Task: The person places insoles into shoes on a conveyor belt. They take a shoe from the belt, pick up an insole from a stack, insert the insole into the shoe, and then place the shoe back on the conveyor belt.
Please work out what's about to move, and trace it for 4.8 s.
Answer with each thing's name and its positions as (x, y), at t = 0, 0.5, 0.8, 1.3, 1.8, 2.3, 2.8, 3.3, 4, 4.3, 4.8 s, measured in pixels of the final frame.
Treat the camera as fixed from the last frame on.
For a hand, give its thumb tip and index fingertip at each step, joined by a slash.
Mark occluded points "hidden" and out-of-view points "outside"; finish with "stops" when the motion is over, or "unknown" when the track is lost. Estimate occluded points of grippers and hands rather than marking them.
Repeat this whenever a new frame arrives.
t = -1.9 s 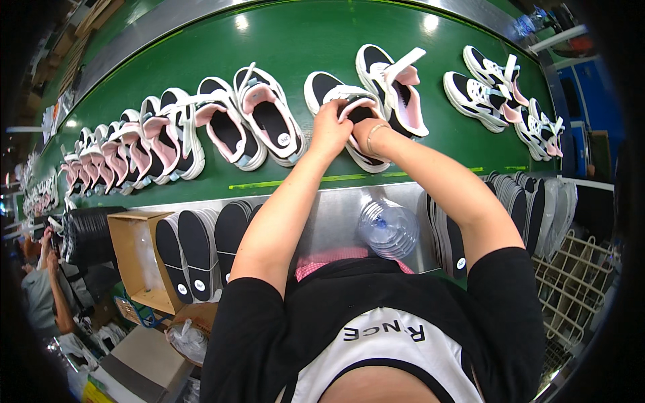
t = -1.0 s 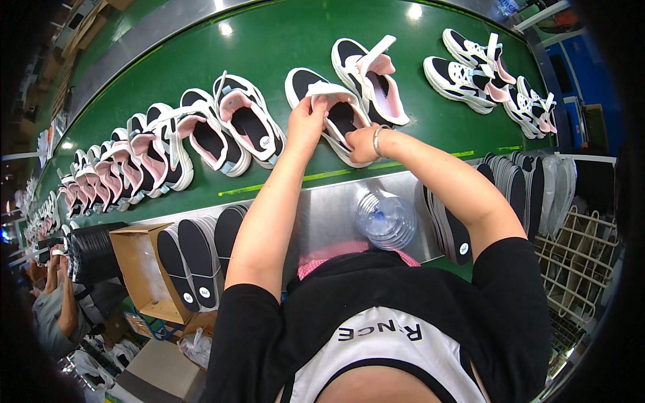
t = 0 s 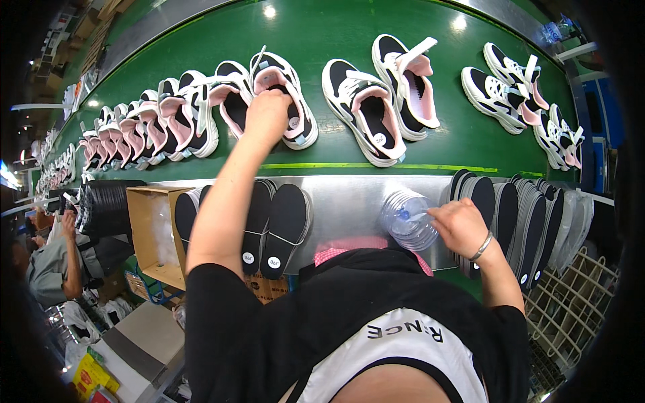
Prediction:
black and white sneaker with pink lining: (405, 87) (405, 87) (405, 87) (405, 87) (409, 96) (419, 122) (416, 120) (411, 115) (413, 117) (414, 118) (411, 122)
black insole with white sticker: (507, 217) (507, 217) (507, 217) (507, 217) (511, 214) (491, 193) (438, 141) (424, 125) (425, 125) (428, 131) (430, 135)
left hand: (287, 110)/(290, 106) (285, 118)/(285, 113) (249, 108)/(256, 100) (283, 135)/(275, 122) (407, 70)/(400, 41) (426, 95)/(417, 94) (420, 95)/(412, 96) (419, 98)/(411, 98) (421, 97)/(412, 98) (418, 98)/(410, 98) (411, 105)/(403, 103)
right hand: (437, 224)/(433, 216) (434, 231)/(433, 228) (440, 234)/(438, 217) (503, 220)/(504, 216) (500, 241)/(512, 233) (491, 186)/(487, 193) (453, 170)/(455, 159) (425, 144)/(424, 143) (431, 154)/(427, 148) (437, 171)/(431, 168) (454, 157)/(450, 147)

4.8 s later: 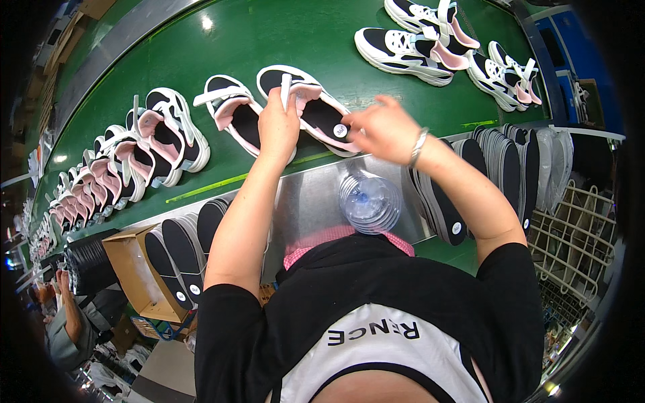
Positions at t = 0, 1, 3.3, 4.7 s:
black and white sneaker with pink lining: (237, 115) (203, 72) (205, 111) (205, 111)
black and white sneaker with pink lining: (307, 109) (264, 68) (251, 92) (251, 92)
black and white sneaker with pink lining: (405, 55) (410, 54) (363, 188) (379, 206)
black and white sneaker with pink lining: (428, 20) (430, 18) (430, 188) (430, 188)
black insole with white sticker: (247, 124) (204, 81) (201, 111) (201, 111)
black insole with white sticker: (322, 118) (260, 77) (247, 99) (247, 99)
black insole with white sticker: hidden (452, 185) (457, 164) (400, 217)
left hand: (295, 93)/(289, 93) (253, 91)/(240, 75) (367, 208)/(329, 177) (387, 178)/(380, 164)
right hand: (356, 133)/(352, 124) (442, 46)/(445, 41) (447, 187)/(462, 177) (408, 246)/(417, 234)

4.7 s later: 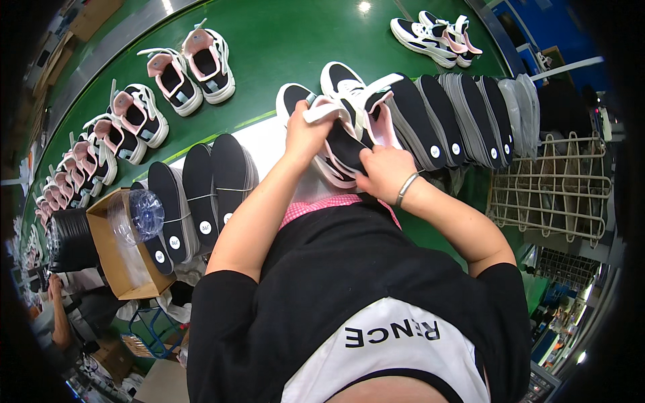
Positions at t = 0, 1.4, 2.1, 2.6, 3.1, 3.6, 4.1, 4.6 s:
black and white sneaker with pink lining: (321, 136) (318, 134) (296, 140) (292, 125) stops
black and white sneaker with pink lining: (358, 101) (358, 101) (358, 101) (358, 101) (370, 124) stops
black insole with white sticker: (346, 147) (331, 141) (300, 142) stops
black insole with white sticker: (441, 116) (441, 116) (441, 116) (441, 109) (440, 156) (410, 155) (397, 136) (385, 125)
left hand: (327, 117)/(319, 108) (321, 137)/(336, 115) (297, 118)/(293, 103) (321, 113)/(320, 85) (380, 101)/(367, 89) (373, 107)/(358, 97) (369, 100)/(359, 92) (371, 102)/(366, 97)
right hand: (363, 176)/(370, 163) (345, 179)/(342, 170) (381, 128)/(379, 117) (439, 123)/(451, 116) (432, 148)/(431, 158) (400, 151)/(401, 157) (416, 166)/(418, 152) (384, 143)/(384, 142)

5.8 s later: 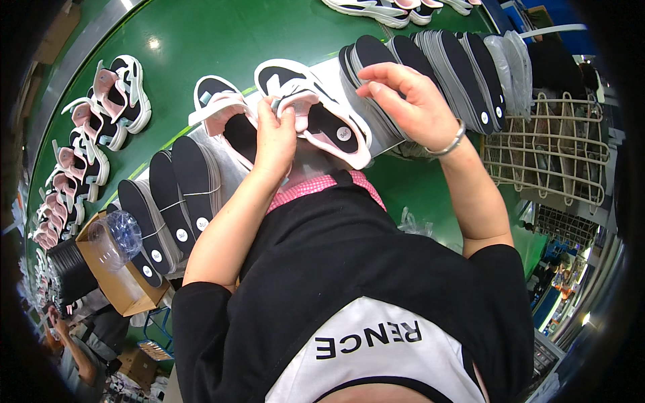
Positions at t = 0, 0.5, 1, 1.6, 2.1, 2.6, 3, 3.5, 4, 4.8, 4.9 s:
black and white sneaker with pink lining: (229, 121) (229, 121) (229, 121) (229, 121) (229, 121) (229, 121) (229, 121) (229, 121) (229, 121) (279, 116) (278, 113)
black and white sneaker with pink lining: (312, 113) (317, 102) (314, 101) (311, 99) (310, 101) (314, 101) (319, 99) (333, 95) stops
black insole with white sticker: (241, 135) (241, 135) (241, 135) (241, 135) (241, 135) (241, 135) (241, 135) (241, 135) (241, 135) (288, 131) (288, 140)
black insole with white sticker: (331, 126) (338, 110) (334, 101) (334, 103) (335, 105) (336, 101) (341, 107) (350, 103) (358, 98) (346, 98) (348, 107)
left hand: (292, 107)/(284, 95) (308, 91)/(297, 81) (310, 93)/(300, 83) (310, 100)/(299, 93) (311, 99)/(301, 93) (314, 95)/(303, 88) (309, 99)/(297, 89) (323, 73)/(325, 71) (248, 122)/(234, 116) (273, 136)/(257, 116) (272, 141)/(260, 121)
right hand: (363, 102)/(353, 88) (350, 148)/(350, 142) (336, 129)/(338, 125) (334, 131)/(340, 127) (337, 129)/(343, 126) (332, 129)/(343, 125) (369, 137)/(362, 128) (366, 139)/(356, 129) (371, 131)/(368, 118) (352, 129)/(351, 119) (366, 113)/(361, 103)

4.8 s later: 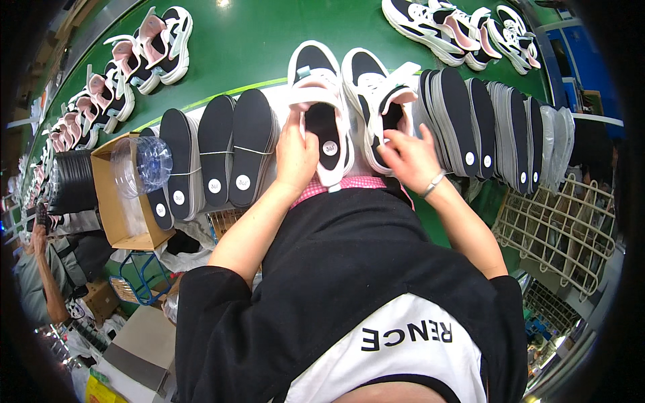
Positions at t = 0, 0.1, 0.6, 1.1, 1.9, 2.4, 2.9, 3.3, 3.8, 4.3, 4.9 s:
black and white sneaker with pink lining: (319, 113) (319, 111) (327, 101) (315, 67) (230, 26) stops
black and white sneaker with pink lining: (379, 109) (381, 112) (366, 112) (360, 102) (274, 17) stops
black and white sneaker with pink lining: (425, 29) (425, 29) (425, 29) (425, 29) (425, 29) (425, 29) outside (364, 71) (378, 117) stops
black and white sneaker with pink lining: (469, 33) (469, 33) (469, 33) (469, 33) (469, 33) (469, 33) (463, 18) (435, 47) (431, 96) (465, 109) (465, 109)
black insole with white sticker: (324, 131) (321, 140) (329, 118) (311, 79) (231, 21) stops
black insole with white sticker: (392, 119) (391, 129) (372, 132) (353, 109) (278, 10) stops
black insole with white sticker: (459, 119) (459, 119) (459, 119) (459, 119) (459, 119) (459, 119) (459, 119) (459, 119) (459, 119) (469, 103) (406, 126)
left hand: (309, 132)/(299, 107) (306, 136)/(300, 113) (318, 131)/(300, 110) (340, 96)/(333, 59) (339, 92)/(332, 65) (355, 133)/(355, 114) (373, 118)/(370, 108) (530, 269)/(558, 234) (511, 323)/(521, 307) (382, 120)/(365, 89) (386, 87)/(383, 88)
right hand: (388, 151)/(390, 140) (407, 140)/(406, 128) (393, 148)/(393, 131) (446, 141)/(455, 113) (506, 127)/(523, 122) (484, 77)/(490, 65) (450, 21)/(455, 20) (408, 106)/(420, 92) (431, 147)/(440, 141) (458, 126)/(471, 116) (428, 158)/(428, 156)

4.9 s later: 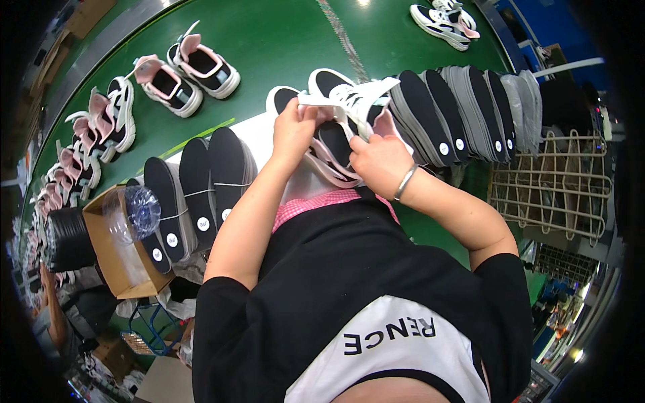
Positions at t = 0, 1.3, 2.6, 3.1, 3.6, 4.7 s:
black and white sneaker with pink lining: (314, 139) (319, 134) (322, 121) (333, 136) (329, 119) (329, 111)
black insole with white sticker: (336, 142) (334, 130) (348, 135) (342, 130) (336, 125) (336, 125)
left hand: (313, 108)/(312, 110) (322, 132)/(310, 102) (333, 129)/(325, 103) (322, 97)/(333, 108) (322, 83)/(323, 90) (365, 162)/(353, 141)
right hand: (366, 166)/(367, 165) (340, 155)/(343, 155) (368, 170)/(355, 157) (346, 117)/(337, 108) (361, 106)/(361, 105) (439, 118)/(441, 112)

